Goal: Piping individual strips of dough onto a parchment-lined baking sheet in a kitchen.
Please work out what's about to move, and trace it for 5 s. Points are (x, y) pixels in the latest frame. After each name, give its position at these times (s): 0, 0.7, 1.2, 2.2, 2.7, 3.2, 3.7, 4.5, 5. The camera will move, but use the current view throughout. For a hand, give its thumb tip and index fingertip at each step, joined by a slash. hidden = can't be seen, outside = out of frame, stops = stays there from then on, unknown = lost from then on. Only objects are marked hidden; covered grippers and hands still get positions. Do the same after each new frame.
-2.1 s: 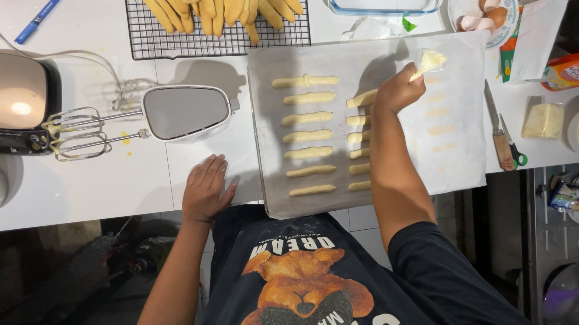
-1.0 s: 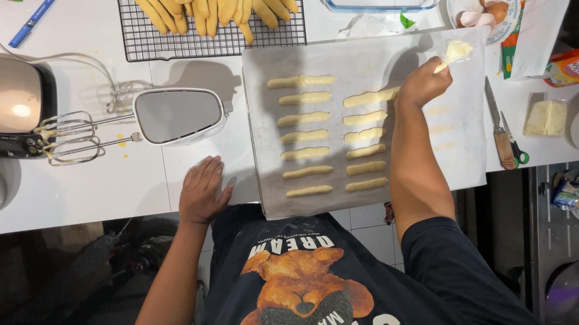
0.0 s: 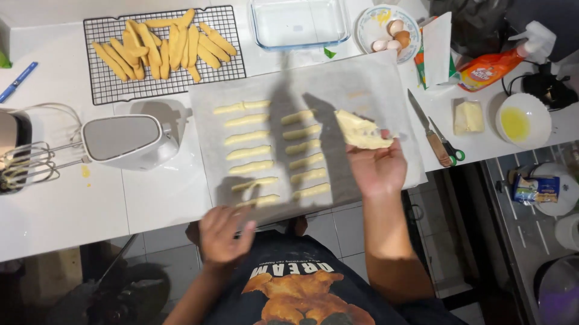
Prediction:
clear piping bag of yellow dough: (362, 132) (234, 267) outside outside outside (449, 219) (329, 109) (299, 96) (300, 96)
left hand: (252, 220)/(249, 210) (231, 292)/(246, 257) outside outside outside (312, 303)/(300, 270) (205, 301)/(194, 294) outside outside
right hand: (389, 137)/(387, 136) outside/(288, 277) outside outside outside (446, 245)/(425, 207) (342, 113)/(331, 97) (304, 92)/(297, 90) (303, 91)/(299, 92)

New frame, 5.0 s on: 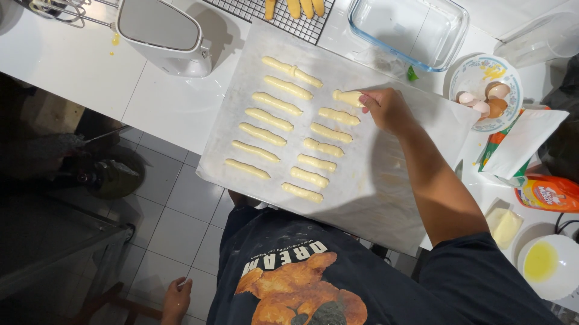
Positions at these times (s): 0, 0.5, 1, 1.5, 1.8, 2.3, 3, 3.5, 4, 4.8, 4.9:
clear piping bag of yellow dough: (356, 98) (364, 100) (367, 100) (370, 100) (374, 102) (379, 104) (389, 82) (365, 81) (361, 80) (368, 83) (368, 83)
left hand: (189, 279)/(183, 280) (188, 280)/(183, 281) (187, 280)/(182, 280) (188, 279)/(182, 279) (189, 276)/(184, 277) (191, 273)/(186, 275) (190, 273)/(185, 275) (192, 293)/(187, 295) (189, 285)/(185, 286) stops
right hand: (363, 96)/(358, 94) (370, 97)/(367, 98) (375, 97)/(373, 100) (380, 97)/(376, 106) (384, 98)/(380, 105) (390, 100)/(395, 118) (382, 88)/(383, 64) (361, 83)/(358, 69) (362, 81)/(360, 70) (372, 81)/(366, 74) (373, 81)/(367, 74)

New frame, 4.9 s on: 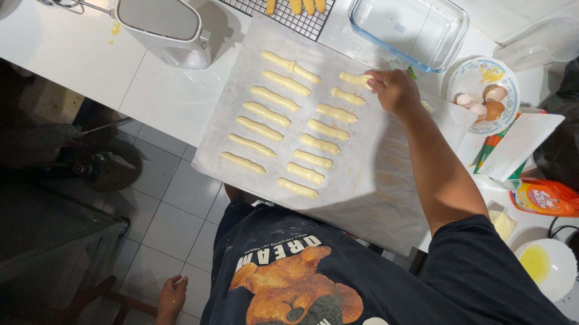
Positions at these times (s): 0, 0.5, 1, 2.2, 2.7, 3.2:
clear piping bag of yellow dough: (367, 82) (373, 85) (380, 87) (394, 93) (393, 151) (355, 204)
right hand: (372, 80)/(367, 73) (377, 82)/(372, 78) (384, 85)/(379, 83) (393, 90)/(392, 90) (383, 156)/(384, 138) (353, 207)/(346, 198)

